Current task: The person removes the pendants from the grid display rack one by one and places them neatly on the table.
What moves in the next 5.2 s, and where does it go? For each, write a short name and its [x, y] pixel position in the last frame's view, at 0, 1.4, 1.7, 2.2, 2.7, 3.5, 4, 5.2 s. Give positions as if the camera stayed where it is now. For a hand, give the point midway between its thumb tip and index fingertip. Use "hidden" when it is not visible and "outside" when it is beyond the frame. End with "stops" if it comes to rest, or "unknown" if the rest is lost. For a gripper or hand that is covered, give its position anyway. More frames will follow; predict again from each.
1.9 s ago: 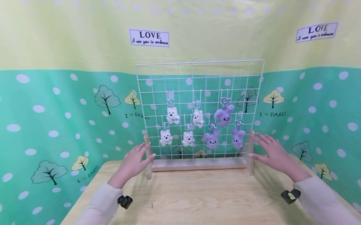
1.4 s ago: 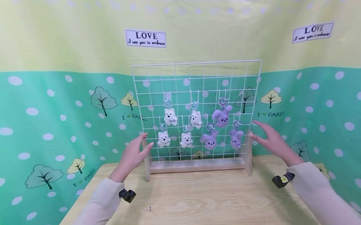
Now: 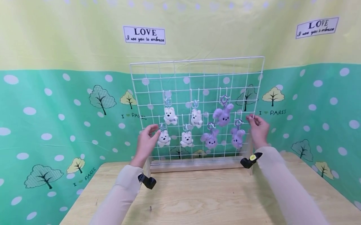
white plush dog pendant: [164, 138] [165, 139] [168, 138] [167, 138] [164, 139] [164, 161] [159, 182] [162, 191]
left hand: [156, 128] [162, 128] [163, 128] [163, 128] [160, 128] [160, 151] [156, 172] [162, 179]

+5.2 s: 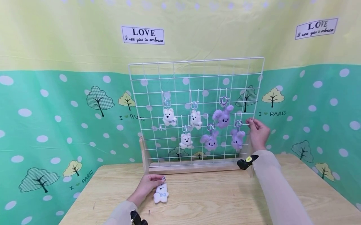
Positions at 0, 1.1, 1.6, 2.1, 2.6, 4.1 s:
left hand: [161, 182] [155, 124] [162, 107] [165, 102] [167, 101] [169, 104]

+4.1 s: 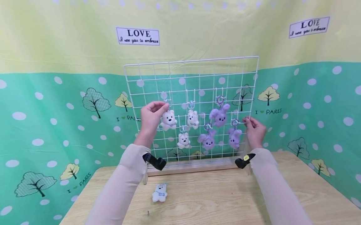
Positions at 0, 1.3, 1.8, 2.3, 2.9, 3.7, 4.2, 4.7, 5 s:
white plush dog pendant: [169, 120] [174, 184] [177, 203] [178, 197] [178, 194] [178, 191] stops
left hand: [165, 104] [170, 172] [175, 190] [175, 183] [176, 178] [176, 178] [176, 176] [176, 151] [177, 137]

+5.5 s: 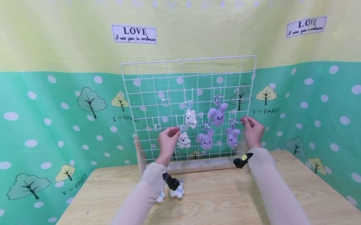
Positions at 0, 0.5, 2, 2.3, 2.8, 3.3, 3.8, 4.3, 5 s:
white plush dog pendant: [184, 140] [185, 140] [186, 140] [186, 140] [186, 140] [185, 140] [187, 142] [189, 149] [194, 177]
left hand: [177, 130] [179, 129] [181, 127] [181, 128] [181, 129] [181, 130] [183, 130] [185, 137] [190, 164]

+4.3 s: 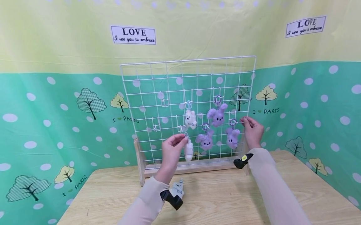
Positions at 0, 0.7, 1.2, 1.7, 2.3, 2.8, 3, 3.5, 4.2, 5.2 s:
white plush dog pendant: [189, 150] [194, 178] [193, 197] [194, 195] [194, 192] stops
left hand: [185, 138] [190, 164] [191, 182] [191, 179] [192, 176] [192, 172] [191, 163] [184, 131] [187, 107] [189, 104]

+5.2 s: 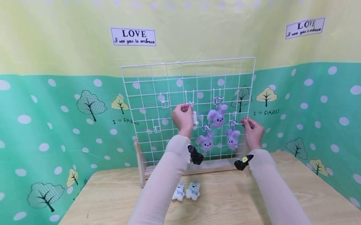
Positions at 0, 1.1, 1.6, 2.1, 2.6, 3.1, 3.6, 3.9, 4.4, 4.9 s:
white plush dog pendant: [195, 121] [198, 121] [203, 132] [209, 156] [212, 182] [214, 203] [211, 199] [210, 198] [208, 194] [208, 194]
left hand: [189, 105] [192, 105] [198, 114] [204, 139] [208, 166] [211, 188] [208, 187] [207, 183] [206, 182] [202, 138]

